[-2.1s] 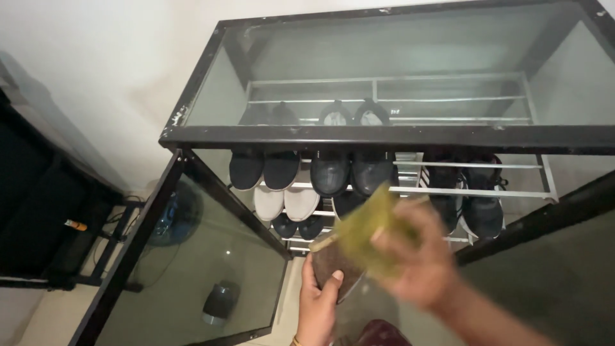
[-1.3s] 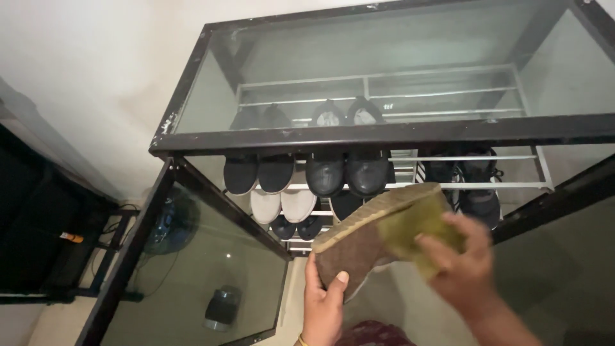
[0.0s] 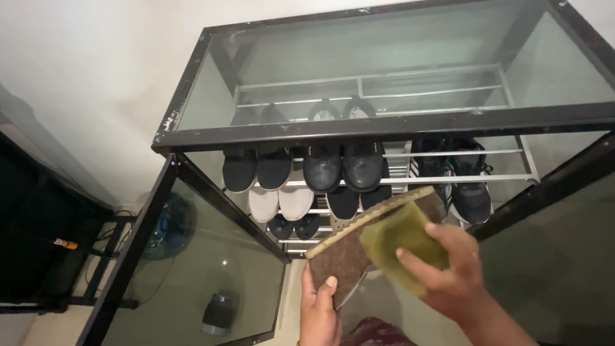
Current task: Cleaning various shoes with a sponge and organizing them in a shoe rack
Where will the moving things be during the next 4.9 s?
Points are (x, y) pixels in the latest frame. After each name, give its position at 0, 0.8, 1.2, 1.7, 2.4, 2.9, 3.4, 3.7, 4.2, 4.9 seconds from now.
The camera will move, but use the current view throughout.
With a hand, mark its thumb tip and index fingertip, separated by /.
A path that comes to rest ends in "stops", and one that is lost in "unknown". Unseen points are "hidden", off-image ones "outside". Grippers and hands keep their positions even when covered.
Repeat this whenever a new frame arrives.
yellow-green sponge: (404, 245) (472, 214) (481, 224) (448, 224) (380, 274) (373, 271) (368, 270) (445, 192) (420, 224) (384, 269)
brown wedge sandal: (357, 248) (370, 241) (372, 244) (357, 232) (348, 227) (344, 226) (341, 221) (354, 230) (396, 228) (374, 227)
left hand: (333, 280)/(318, 252) (324, 272)/(331, 255) (325, 271)/(335, 253) (315, 268)/(344, 267) (317, 269)/(344, 266) (318, 269)/(344, 264) (314, 267)/(337, 263) (320, 269)/(353, 272) (371, 303)/(333, 244) (328, 270)/(325, 255)
right hand: (409, 261)/(414, 249) (450, 236)/(473, 217) (457, 247)/(478, 234) (418, 253)/(453, 237) (382, 295)/(390, 274) (381, 291)/(388, 266) (376, 300)/(380, 266) (471, 204)/(445, 178) (443, 212)/(417, 194) (397, 282)/(396, 279)

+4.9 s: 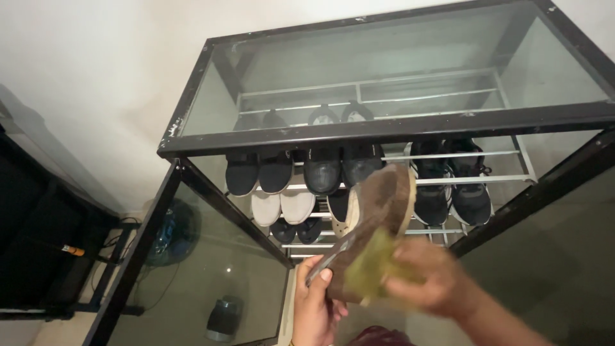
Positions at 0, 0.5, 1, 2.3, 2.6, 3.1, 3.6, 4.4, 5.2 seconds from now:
yellow-green sponge: (380, 269) (435, 228) (499, 176) hidden hidden hidden (439, 220) (426, 203) (395, 207)
brown wedge sandal: (370, 229) (371, 247) (375, 255) (410, 246) (391, 252) (385, 257) (371, 252) (363, 254) (342, 261)
left hand: (326, 271)/(323, 257) (328, 278)/(326, 263) (317, 292)/(316, 267) (403, 272)/(386, 247) (389, 253)/(386, 242) (370, 244)/(371, 244) (348, 240)/(352, 242) (363, 265)/(356, 272) (367, 275)/(358, 279)
right hand: (393, 282)/(392, 279) (439, 254)/(445, 233) (479, 205)/(498, 179) (413, 236)/(385, 233) (396, 244)/(376, 244) (401, 244)/(376, 245) (436, 233)/(436, 215) (422, 228)/(432, 202) (402, 240)/(399, 206)

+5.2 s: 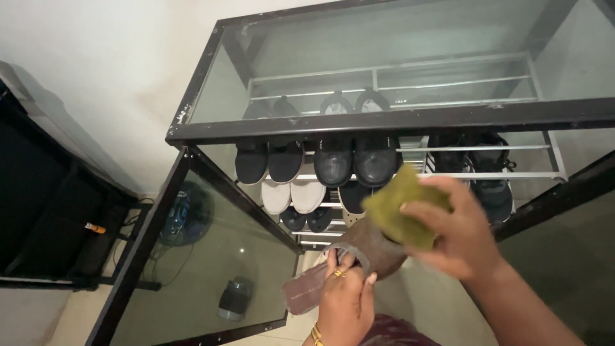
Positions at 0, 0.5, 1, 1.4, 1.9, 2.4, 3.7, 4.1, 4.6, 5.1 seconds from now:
yellow-green sponge: (406, 210) (444, 186) (414, 225) (410, 236) (404, 237) (409, 224) (389, 267) (380, 255) (383, 265) (404, 274)
brown wedge sandal: (348, 262) (353, 264) (358, 252) (367, 259) (359, 251) (372, 246) (341, 256) (334, 252) (333, 251) (322, 248)
left hand: (373, 278)/(364, 282) (376, 283)/(369, 282) (339, 248)/(339, 256) (317, 234)/(330, 225) (315, 236)/(328, 224) (365, 295)/(364, 291) (354, 277)/(325, 256) (346, 269)/(307, 244) (322, 251)/(297, 232) (290, 249)/(268, 240)
right hand: (412, 244)/(410, 209) (436, 217)/(447, 183) (422, 242)/(419, 222) (418, 255)/(409, 240) (396, 296)/(401, 231) (414, 250)/(390, 244) (396, 303)/(393, 281) (392, 294)/(387, 271) (395, 301)/(386, 281) (419, 307)/(406, 286)

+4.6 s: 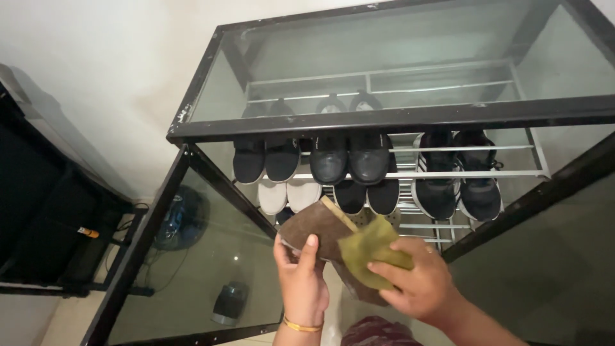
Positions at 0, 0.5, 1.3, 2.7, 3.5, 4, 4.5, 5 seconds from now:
yellow-green sponge: (373, 253) (394, 262) (479, 64) (474, 69) stops
brown wedge sandal: (325, 240) (314, 239) (339, 254) (376, 255) (390, 281) (410, 254) (412, 226) (413, 221)
left hand: (313, 240)/(290, 223) (282, 239)/(261, 232) (339, 262)/(307, 225) (369, 263)/(371, 247) (382, 284)/(382, 269) (384, 275)/(377, 269) (357, 297)/(351, 297) (354, 293)/(351, 294)
right hand: (384, 286)/(375, 266) (408, 292)/(395, 271) (456, 97)/(478, 63) (392, 298)/(394, 270) (405, 327)/(401, 321) (423, 288)/(421, 282) (422, 237)/(423, 231) (421, 224)/(423, 218)

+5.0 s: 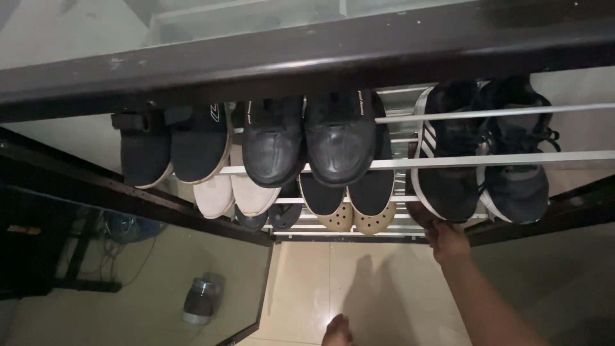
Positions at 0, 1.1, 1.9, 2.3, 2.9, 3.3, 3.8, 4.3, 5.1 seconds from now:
brown wedge sandal: (426, 217) (440, 210) stops
beige perforated clog: (335, 219) (330, 230) (330, 227) (352, 225) stops
beige perforated clog: (374, 220) (370, 232) (367, 227) (382, 208) stops
left hand: (344, 319)/(342, 315) (334, 237)/(320, 229) (331, 235)/(318, 226) (353, 278)/(335, 268) (406, 323)/(386, 283) outside/(450, 326) outside outside unknown
right hand: (437, 220)/(440, 212) (372, 233)/(390, 223) (370, 228)/(387, 216) (384, 270)/(403, 252) (429, 320)/(447, 286) outside outside outside unknown

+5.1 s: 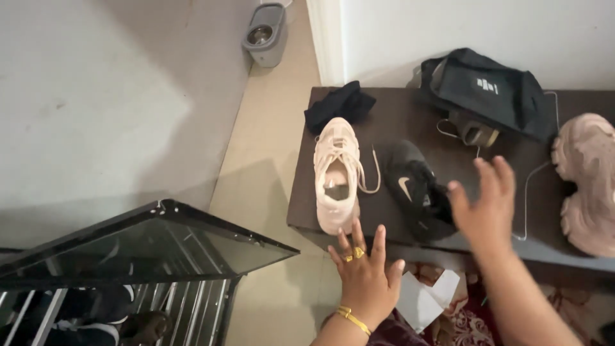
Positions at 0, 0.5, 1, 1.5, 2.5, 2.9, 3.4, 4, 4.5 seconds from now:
brown wedge sandal: (474, 128) (472, 135) (473, 121) (427, 129) outside outside outside outside outside
left hand: (401, 263)/(381, 227) (407, 266)/(386, 231) (402, 265)/(380, 231) (394, 263)/(370, 229) outside outside outside outside outside
right hand: (452, 187)/(476, 164) (466, 139)/(493, 143) (509, 146)/(499, 145) (479, 168)/(446, 171) outside outside outside outside outside

